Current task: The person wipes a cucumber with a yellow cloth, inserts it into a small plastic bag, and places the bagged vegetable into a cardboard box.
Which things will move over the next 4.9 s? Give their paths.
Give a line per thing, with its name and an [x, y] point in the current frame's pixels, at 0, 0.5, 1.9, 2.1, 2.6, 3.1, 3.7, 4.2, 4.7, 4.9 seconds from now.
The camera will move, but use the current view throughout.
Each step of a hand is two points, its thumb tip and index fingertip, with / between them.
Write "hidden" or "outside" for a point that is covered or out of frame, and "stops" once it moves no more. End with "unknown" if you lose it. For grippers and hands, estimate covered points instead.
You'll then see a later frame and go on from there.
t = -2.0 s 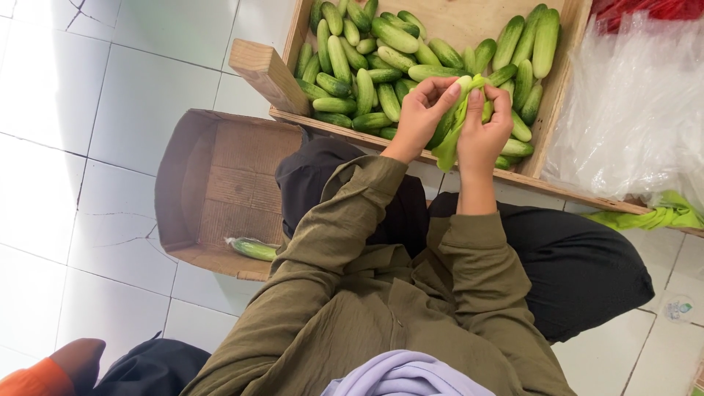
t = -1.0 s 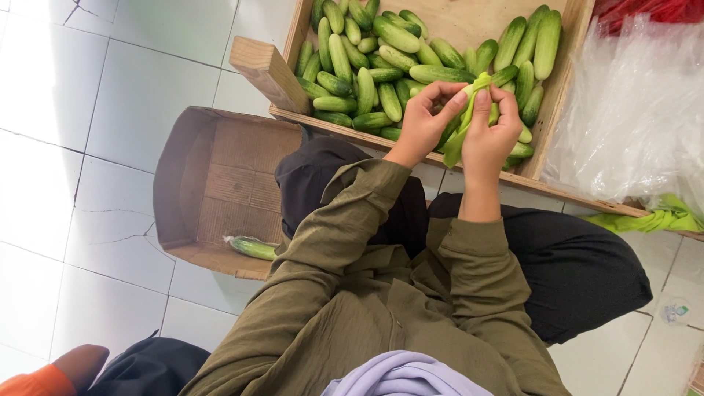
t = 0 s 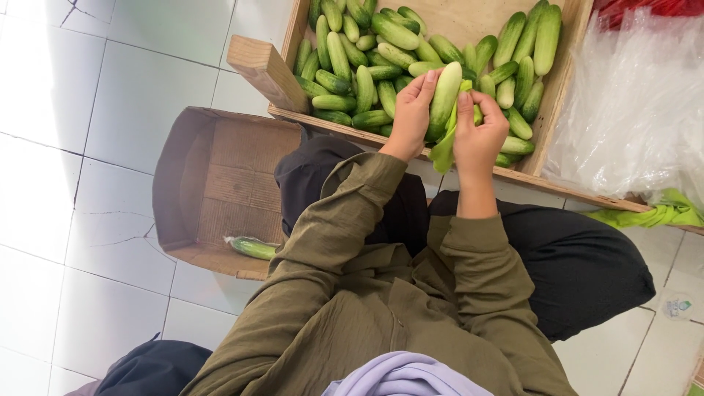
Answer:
pale green cucumber: [443, 101] [439, 98] [415, 92] [435, 103] [537, 163] [586, 199] [575, 195] [591, 199] [571, 161] [563, 144]
yellow-green cloth: [450, 134] [444, 133] hidden [408, 133] stops
small clear plastic bag: hidden hidden hidden hidden hidden hidden [615, 138] [641, 149] [569, 139] [544, 122]
left hand: [434, 73]/[450, 69] [439, 67]/[460, 68] [399, 61]/[416, 62] [431, 73]/[444, 84] [552, 141]/[558, 148] [593, 173]/[602, 157] [609, 151]/[620, 148] [613, 148]/[635, 154] [503, 158]/[509, 171] [472, 141]/[490, 131]
right hand: [462, 92]/[458, 98] [451, 102]/[456, 95] [417, 131]/[430, 120] [439, 141]/[445, 114] [524, 175]/[533, 165] [578, 205]/[584, 201] [569, 200]/[571, 195] [582, 199]/[587, 196] [547, 158]/[579, 161] [535, 142]/[577, 143]

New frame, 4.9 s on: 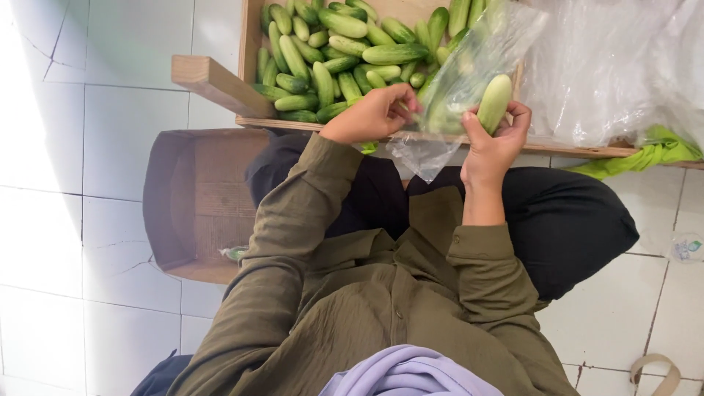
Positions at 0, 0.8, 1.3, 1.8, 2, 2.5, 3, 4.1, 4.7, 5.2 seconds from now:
pale green cucumber: [492, 108] [446, 87] [453, 100] [413, 86] [413, 83] [385, 87] [385, 110] [366, 85] [360, 85] [356, 83]
small clear plastic bag: [464, 90] [393, 58] [399, 63] [405, 86] [402, 95] [383, 98] [380, 94] [368, 68] [360, 67] [352, 68]
left hand: [404, 121]/[417, 108] [394, 72]/[390, 70] [396, 78]/[391, 74] [403, 97]/[406, 77] [414, 123]/[411, 98] [406, 108]/[410, 83] [410, 114]/[411, 81] [370, 49]/[381, 53] [363, 45]/[372, 61] [354, 44]/[358, 56]
right hand: [467, 111]/[504, 104] [427, 99]/[469, 74] [432, 102]/[465, 87] [408, 92]/[425, 61] [400, 87]/[420, 57] [403, 102]/[403, 78] [382, 74]/[387, 85] [424, 96]/[429, 100] [381, 113]/[380, 112] [362, 118]/[366, 108]

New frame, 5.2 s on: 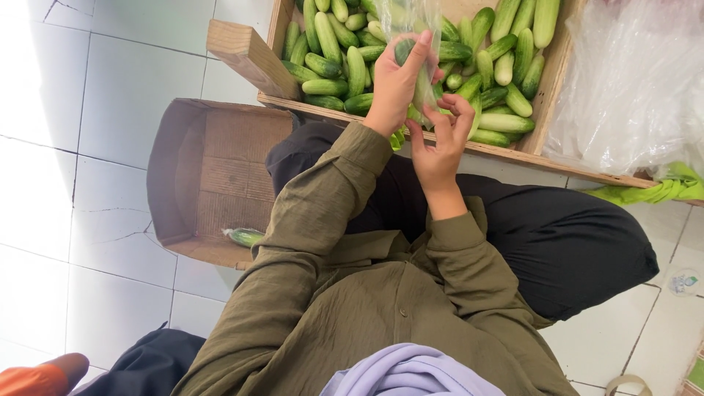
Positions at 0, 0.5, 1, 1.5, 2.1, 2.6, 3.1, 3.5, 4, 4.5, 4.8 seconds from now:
pale green cucumber: [419, 79] [421, 79] [423, 87] [423, 102] [410, 104] [415, 117] [412, 141] [413, 144] [408, 141] [398, 134] [395, 124]
small clear plastic bag: [416, 62] [416, 62] [422, 65] [414, 78] [402, 82] [412, 86] [451, 93] [462, 98] [465, 99] [450, 118] [447, 111]
left hand: [427, 37]/[425, 51] [429, 38]/[427, 59] [430, 45]/[442, 57] [419, 38]/[432, 51] [402, 31]/[414, 51] [432, 49]/[436, 73] [471, 96]/[458, 117] [483, 103]/[463, 119] [480, 99]/[453, 117] [474, 116]/[436, 128] [462, 108]/[446, 121]
right hand: [413, 116]/[422, 106] [430, 114]/[426, 111] [422, 118]/[429, 118] [434, 128]/[442, 121] [410, 135]/[426, 118] [424, 138]/[415, 141] [449, 85]/[463, 58] [511, 39]/[516, 43] [494, 96]/[470, 55] [490, 121]/[492, 140] [493, 117]/[498, 139]

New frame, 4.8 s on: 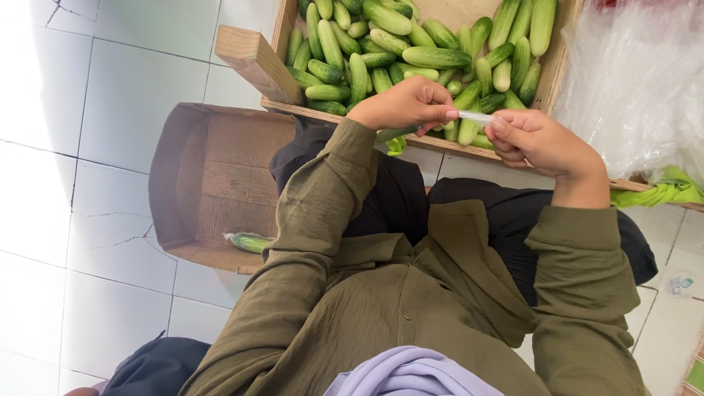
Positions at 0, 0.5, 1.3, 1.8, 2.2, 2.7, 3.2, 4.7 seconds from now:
pale green cucumber: [396, 131] [416, 131] [440, 131] [440, 117] [446, 116] [455, 113] [443, 130] [448, 133]
small clear plastic bag: [445, 119] [458, 100] [440, 124] [441, 110] [449, 91] [460, 94] [445, 122] [456, 123]
left hand: [460, 115]/[445, 128] [458, 100]/[448, 109] [448, 82]/[435, 103] [445, 92]/[435, 106] [450, 96]/[447, 101] [460, 93]/[458, 99] [467, 90]/[445, 108] [471, 112]/[469, 109]
right hand: [490, 125]/[495, 146] [493, 100]/[480, 107] [418, 117]/[419, 116] [424, 115]/[424, 106] [434, 109]/[441, 113] [450, 109]/[451, 105] [458, 109]/[452, 111] [470, 110]/[469, 91]

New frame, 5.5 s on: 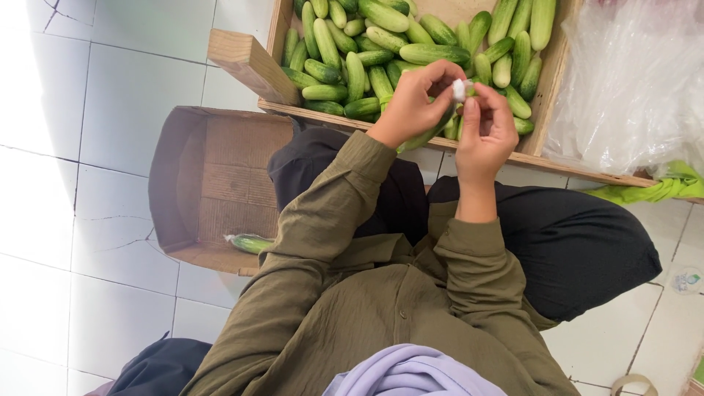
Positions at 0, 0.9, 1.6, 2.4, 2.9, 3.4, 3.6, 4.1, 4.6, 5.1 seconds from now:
pale green cucumber: [427, 130] [444, 136] [450, 125] [345, 112] [189, 230] [248, 233] [258, 235] [249, 237] [262, 233] [262, 233]
yellow-green cloth: [388, 108] [388, 108] [388, 108] [388, 108] [388, 108] [388, 108] [388, 108] [388, 108] [400, 114] [412, 121]
small clear plastic bag: [444, 112] [463, 125] [456, 110] [338, 99] [183, 228] [240, 232] [251, 234] [241, 235] [255, 231] [255, 231]
left hand: [459, 89]/[465, 85] [487, 112]/[494, 110] [468, 83]/[476, 90] [302, 74]/[307, 54] [185, 258]/[188, 248] [212, 257]/[217, 250] [215, 252]/[220, 247] [221, 246]/[222, 240] [257, 153]/[266, 143] [409, 81]/[412, 83]
right hand: [473, 100]/[474, 89] [514, 90]/[506, 100] [507, 89]/[493, 77] [335, 133]/[345, 123] [184, 246]/[186, 236] [257, 239]/[256, 235] [267, 244]/[268, 234] [257, 239]/[251, 225] [316, 113]/[307, 110] [390, 142]/[397, 122]

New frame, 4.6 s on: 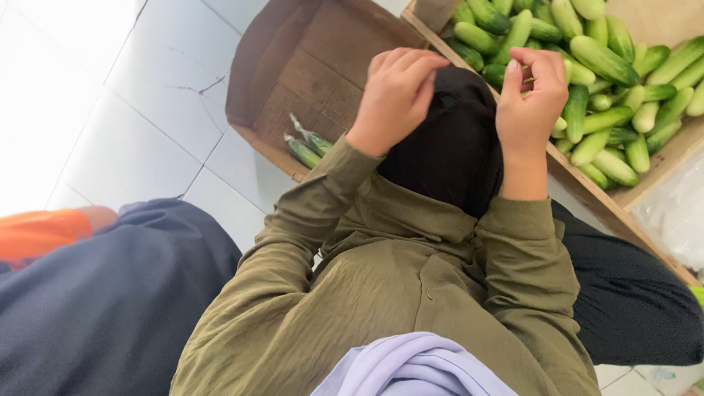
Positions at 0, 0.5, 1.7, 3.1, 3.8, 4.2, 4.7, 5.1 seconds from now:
yellow-green cloth: [528, 114] [536, 122] [624, 185] [591, 131] [638, 144] [593, 132] [585, 137] [605, 122]
plump cucumber with dark green end: hidden hidden [663, 131] [680, 107] [686, 143] [666, 106] [687, 107] [672, 121]
left hand: [429, 73]/[445, 67] [570, 80]/[569, 84] [641, 65]/[656, 66] [671, 79]/[694, 72] [686, 110]/outside [652, 70]/[655, 89] [669, 73]/[669, 102] [670, 85]/[672, 96]
right hand: [517, 63]/[508, 55] [520, 133]/[543, 117] [689, 185]/[677, 187] [647, 131]/[676, 113] outside [651, 134]/[675, 112] [643, 136]/[669, 122] [686, 113]/[703, 100]

